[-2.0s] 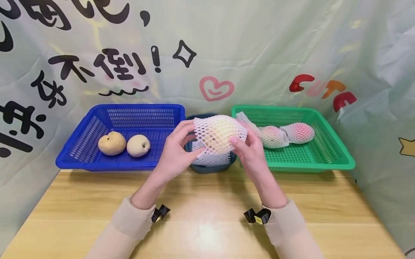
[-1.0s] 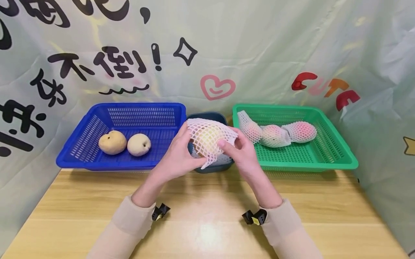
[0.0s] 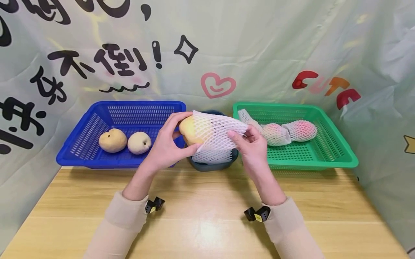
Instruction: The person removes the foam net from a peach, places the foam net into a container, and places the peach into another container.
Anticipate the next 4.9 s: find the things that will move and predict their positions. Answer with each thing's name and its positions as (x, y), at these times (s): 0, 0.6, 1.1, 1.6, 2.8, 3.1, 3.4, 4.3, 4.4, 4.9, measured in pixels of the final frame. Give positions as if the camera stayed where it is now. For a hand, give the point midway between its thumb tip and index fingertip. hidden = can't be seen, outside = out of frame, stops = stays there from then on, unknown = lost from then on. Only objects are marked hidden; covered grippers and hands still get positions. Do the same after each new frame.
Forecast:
yellow peach: (194, 130) (177, 121) (163, 125) (162, 134) (165, 145) (165, 145) (165, 143) (162, 135) stops
white foam net: (217, 131) (229, 123) (210, 128) (204, 131) (209, 133) stops
left hand: (200, 130) (180, 121) (168, 125) (166, 133) (168, 145) (169, 145) (168, 143) (165, 132) (166, 138) (168, 161)
right hand: (236, 131) (247, 124) (230, 122) (224, 123) (204, 143) (204, 141) (204, 139) (257, 119) (268, 118) (283, 122)

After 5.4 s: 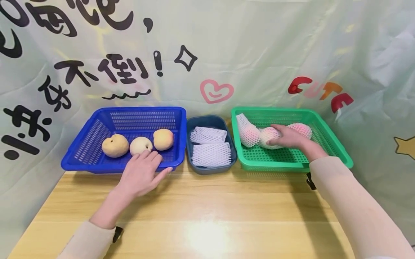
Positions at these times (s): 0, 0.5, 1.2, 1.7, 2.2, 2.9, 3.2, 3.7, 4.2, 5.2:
pink-red peach: (270, 137) (270, 137) (275, 131) (278, 125) (285, 115) (257, 138) (238, 156) (217, 190) (215, 197) (213, 205)
white foam net: (270, 137) (270, 136) (273, 131) (275, 125) (279, 114) (250, 137) (233, 156) (213, 191) (211, 198) (210, 205)
right hand: (273, 133) (269, 134) (275, 128) (279, 122) (286, 110) (254, 136) (236, 157) (216, 191) (215, 200) (211, 208)

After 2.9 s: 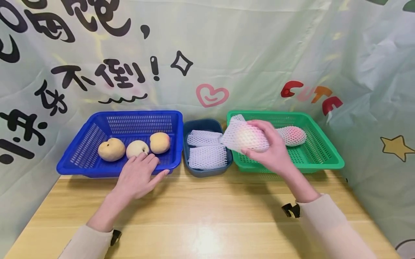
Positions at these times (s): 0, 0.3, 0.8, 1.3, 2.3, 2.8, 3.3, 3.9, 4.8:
pink-red peach: (251, 138) (233, 156) (214, 189) (212, 197) (210, 203) (220, 221) stops
white foam net: (244, 137) (229, 156) (209, 190) (207, 198) (207, 204) (218, 222) stops
right hand: (249, 137) (232, 158) (212, 192) (211, 201) (208, 208) (212, 188) (256, 151) (276, 162) (277, 166)

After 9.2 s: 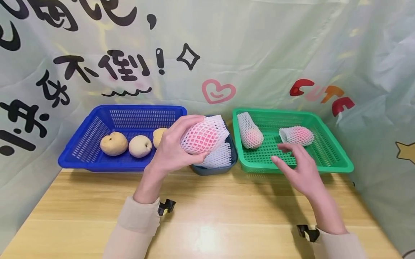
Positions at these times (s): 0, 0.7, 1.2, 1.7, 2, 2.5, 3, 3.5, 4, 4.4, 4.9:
pink-red peach: (201, 137) (207, 142) (215, 144) (223, 139) (228, 134) (232, 132) (232, 133) (227, 135) (221, 137) (220, 138) (213, 138)
white foam net: (205, 136) (212, 141) (216, 143) (221, 139) (223, 135) (228, 132) (228, 133) (225, 135) (219, 138) stops
left hand: (209, 138) (217, 144) (221, 147) (222, 142) (217, 131) (208, 131) (211, 139) (212, 140) (215, 146) (213, 147) (214, 143)
right hand: (279, 152) (233, 131) (220, 138) (227, 135) (233, 133) (240, 128) (239, 130) (235, 131) (227, 134) (227, 133) (230, 131)

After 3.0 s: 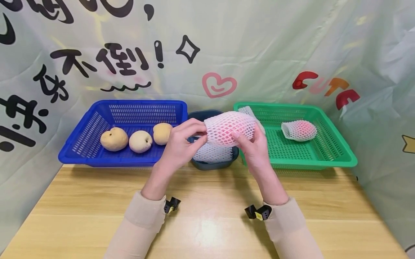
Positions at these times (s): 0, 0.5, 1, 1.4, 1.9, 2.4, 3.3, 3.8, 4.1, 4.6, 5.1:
pink-red peach: (233, 129) (228, 131) (222, 133) (220, 133) (214, 134) (206, 134) (171, 130) (158, 136) (160, 142) (161, 147) (160, 149)
white foam net: (229, 129) (225, 131) (220, 133) (218, 134) (219, 132) (224, 132) (218, 135) (208, 145) (205, 147) (203, 149) (207, 150)
left hand: (212, 135) (213, 136) (216, 142) (214, 143) (214, 139) (209, 134) (176, 131) (163, 137) (164, 141) (165, 146) (163, 147)
right hand: (240, 125) (236, 126) (228, 129) (228, 129) (231, 127) (236, 126) (233, 131) (225, 135) (218, 141) (212, 147) (209, 157)

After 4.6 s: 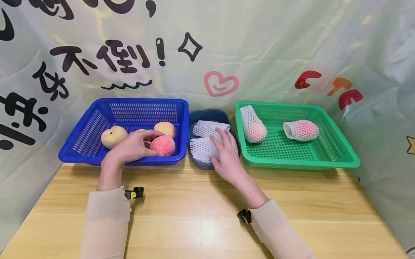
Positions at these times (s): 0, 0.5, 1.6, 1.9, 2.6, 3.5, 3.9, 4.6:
left hand: (166, 146) (164, 146) (164, 140) (163, 131) (168, 158) (168, 163) stops
right hand: (213, 147) (210, 156) (206, 156) (219, 146) (264, 126) (261, 123) (257, 126) (257, 130)

